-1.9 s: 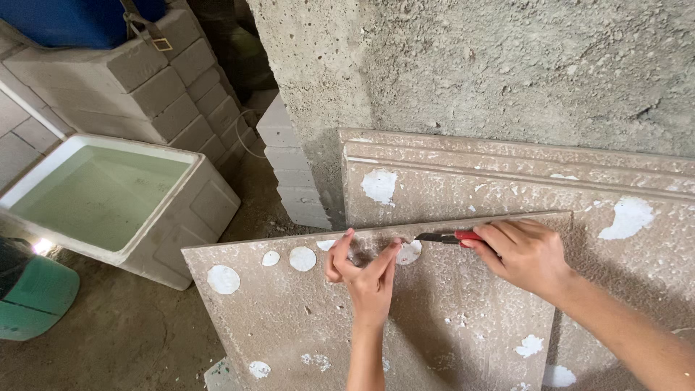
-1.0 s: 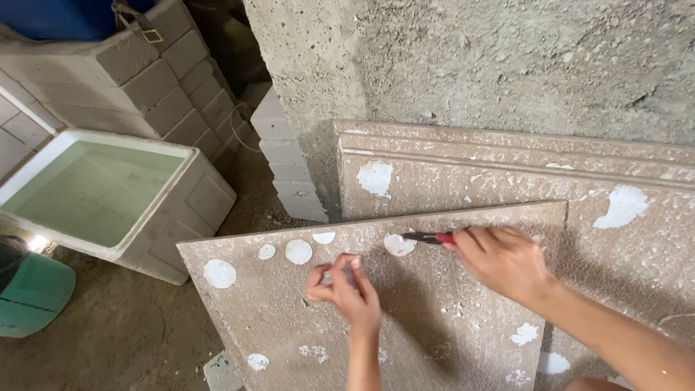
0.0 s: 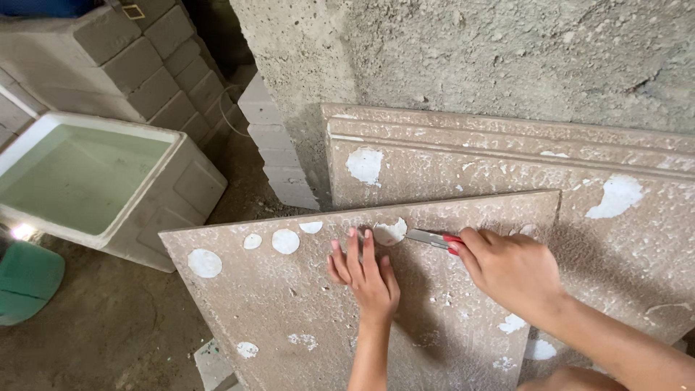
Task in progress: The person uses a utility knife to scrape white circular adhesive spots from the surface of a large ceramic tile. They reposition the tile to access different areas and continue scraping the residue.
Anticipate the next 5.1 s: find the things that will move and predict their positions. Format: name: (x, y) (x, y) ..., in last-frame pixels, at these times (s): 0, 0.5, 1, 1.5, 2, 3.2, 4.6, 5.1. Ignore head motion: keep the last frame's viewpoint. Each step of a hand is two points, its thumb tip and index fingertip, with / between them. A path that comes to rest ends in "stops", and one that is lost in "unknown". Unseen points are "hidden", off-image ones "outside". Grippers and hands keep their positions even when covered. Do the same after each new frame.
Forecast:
red utility knife: (453, 241) (436, 240) (459, 232) (452, 224) (446, 233) (418, 263) (419, 260) (423, 267)
left hand: (381, 256)/(366, 232) (397, 270)/(372, 232) (406, 256)/(383, 230) (402, 259)/(383, 232) (407, 265)/(375, 231) (372, 281)/(341, 252) stops
right hand: (458, 247)/(474, 247) (439, 244)/(455, 246) (464, 236)/(480, 242) (455, 229)/(470, 228) (452, 238)/(464, 236) (439, 279)/(414, 248) (422, 279)/(411, 254) (425, 284)/(417, 263)

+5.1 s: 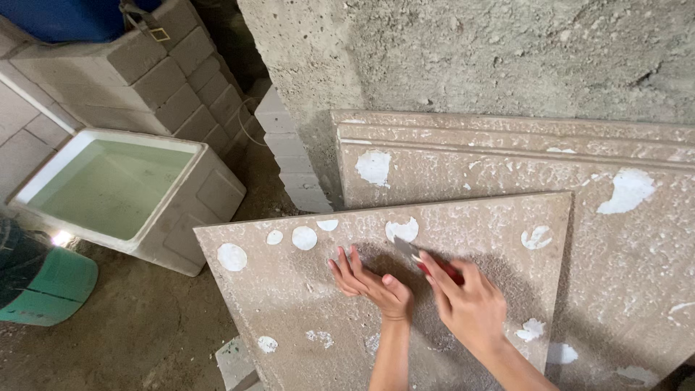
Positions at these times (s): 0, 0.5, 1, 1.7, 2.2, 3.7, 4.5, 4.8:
red utility knife: (431, 263) (438, 263) (430, 247) (450, 250) (439, 237) (452, 250) stops
right hand: (433, 280)/(425, 258) (442, 278)/(430, 257) (436, 264)/(424, 245) (460, 263)/(431, 245) (447, 245)/(426, 229) (466, 262)/(435, 242) (454, 265)/(436, 241) (452, 262)/(440, 239)

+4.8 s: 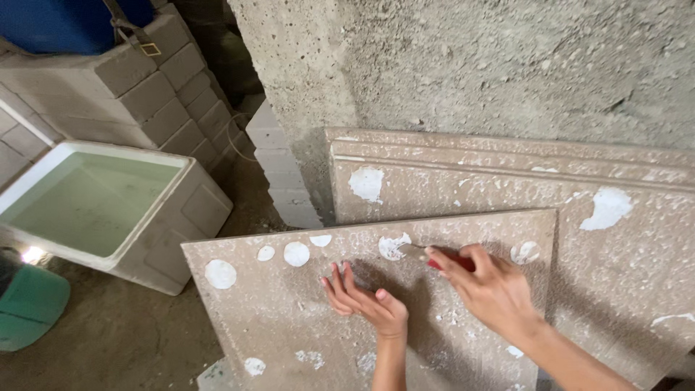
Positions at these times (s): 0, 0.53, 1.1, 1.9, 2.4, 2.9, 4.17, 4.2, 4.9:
red utility knife: (443, 260) (432, 267) (422, 259) (422, 270) (424, 267) (432, 269) (396, 300) (390, 290) (364, 321)
left hand: (376, 290)/(346, 265) (376, 288)/(359, 273) (376, 286)/(364, 274) (373, 286)/(361, 271) (376, 288)/(355, 270) (376, 287)/(362, 272) (365, 280)/(402, 281) (360, 282)/(398, 285) (338, 308)/(367, 302)
right hand: (444, 275)/(432, 253) (443, 278)/(415, 260) (424, 272)/(409, 252) (421, 279)/(408, 258) (425, 277)/(414, 258) (441, 280)/(420, 263) (399, 298)/(399, 288) (393, 305)/(399, 291) (385, 348)/(379, 325)

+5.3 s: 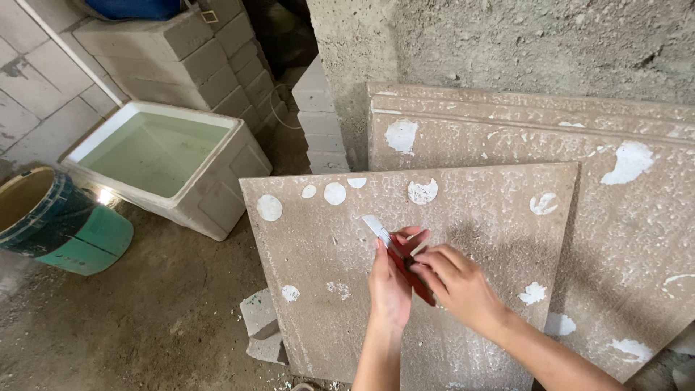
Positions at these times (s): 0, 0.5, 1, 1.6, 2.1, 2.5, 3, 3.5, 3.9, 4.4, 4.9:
red utility knife: (402, 262) (401, 255) (399, 254) (409, 246) (414, 243) (419, 254) (408, 248) (408, 252) (417, 256) (423, 238) (476, 182)
left hand: (376, 241)/(406, 236) (379, 241)/(411, 234) (377, 245)/(408, 238) (385, 240)/(411, 225) (395, 236)/(421, 231) (395, 243)/(424, 235) (403, 239)/(424, 238) (402, 241)/(421, 237) (408, 244)/(422, 237) (414, 235)/(410, 210) (430, 230)/(391, 209)
right hand: (419, 274)/(420, 259) (415, 284)/(413, 260) (425, 287)/(410, 262) (417, 264)/(421, 240) (427, 270)/(426, 250) (436, 256)/(440, 255) (427, 271)/(426, 255) (423, 273)/(428, 258) (422, 266)/(427, 264) (430, 254)/(432, 231) (506, 188)/(458, 175)

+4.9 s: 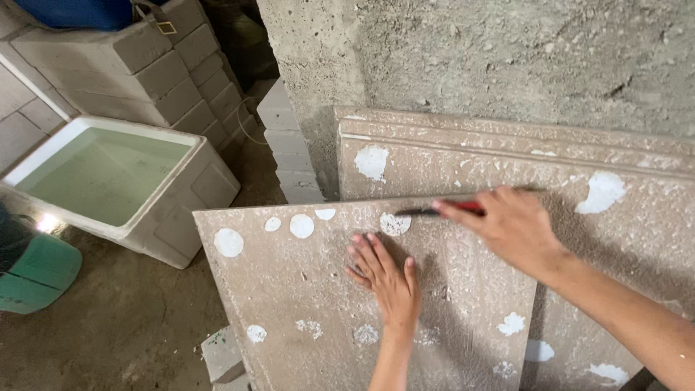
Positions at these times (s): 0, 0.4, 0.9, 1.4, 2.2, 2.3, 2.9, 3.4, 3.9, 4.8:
red utility knife: (452, 209) (440, 220) (428, 251) (422, 265) (407, 266) (421, 265) (419, 265) (411, 263) (414, 259) (413, 254)
left hand: (408, 259)/(367, 237) (396, 288)/(359, 264) (370, 297)/(336, 276) (367, 292)/(340, 265) (405, 276)/(362, 256) (417, 278)/(377, 254) (412, 275)/(411, 253) (421, 288)/(405, 251) (422, 290)/(408, 254) (426, 279)/(406, 248)
right hand: (481, 214)/(433, 203) (472, 228)/(432, 213) (445, 267)/(426, 243) (420, 283)/(436, 254) (408, 276)/(415, 249) (414, 281)/(426, 255) (409, 285)/(424, 258) (410, 283)/(424, 255) (408, 284)/(424, 254) (418, 280)/(426, 247)

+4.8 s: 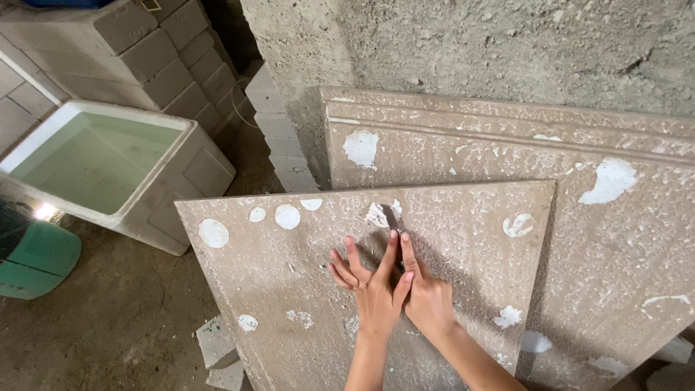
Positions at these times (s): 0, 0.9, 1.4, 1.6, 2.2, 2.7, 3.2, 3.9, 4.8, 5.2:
red utility knife: (400, 245) (403, 244) (398, 240) (393, 241) (399, 244) (415, 245) (416, 248) (413, 247) stops
left hand: (411, 273)/(392, 239) (416, 271)/(394, 240) (412, 265)/(391, 238) (407, 267)/(385, 241) (412, 264)/(391, 234) (426, 267)/(407, 240) (433, 277)/(408, 249) (431, 281)/(405, 251) (429, 280)/(403, 252) (421, 277)/(401, 246)
right hand: (405, 272)/(413, 238) (415, 271)/(408, 235) (412, 266)/(405, 233) (409, 264)/(399, 234) (411, 264)/(406, 232) (421, 267)/(419, 237) (425, 274)/(419, 239) (428, 275)/(417, 241) (423, 276)/(414, 240) (417, 270)/(416, 237)

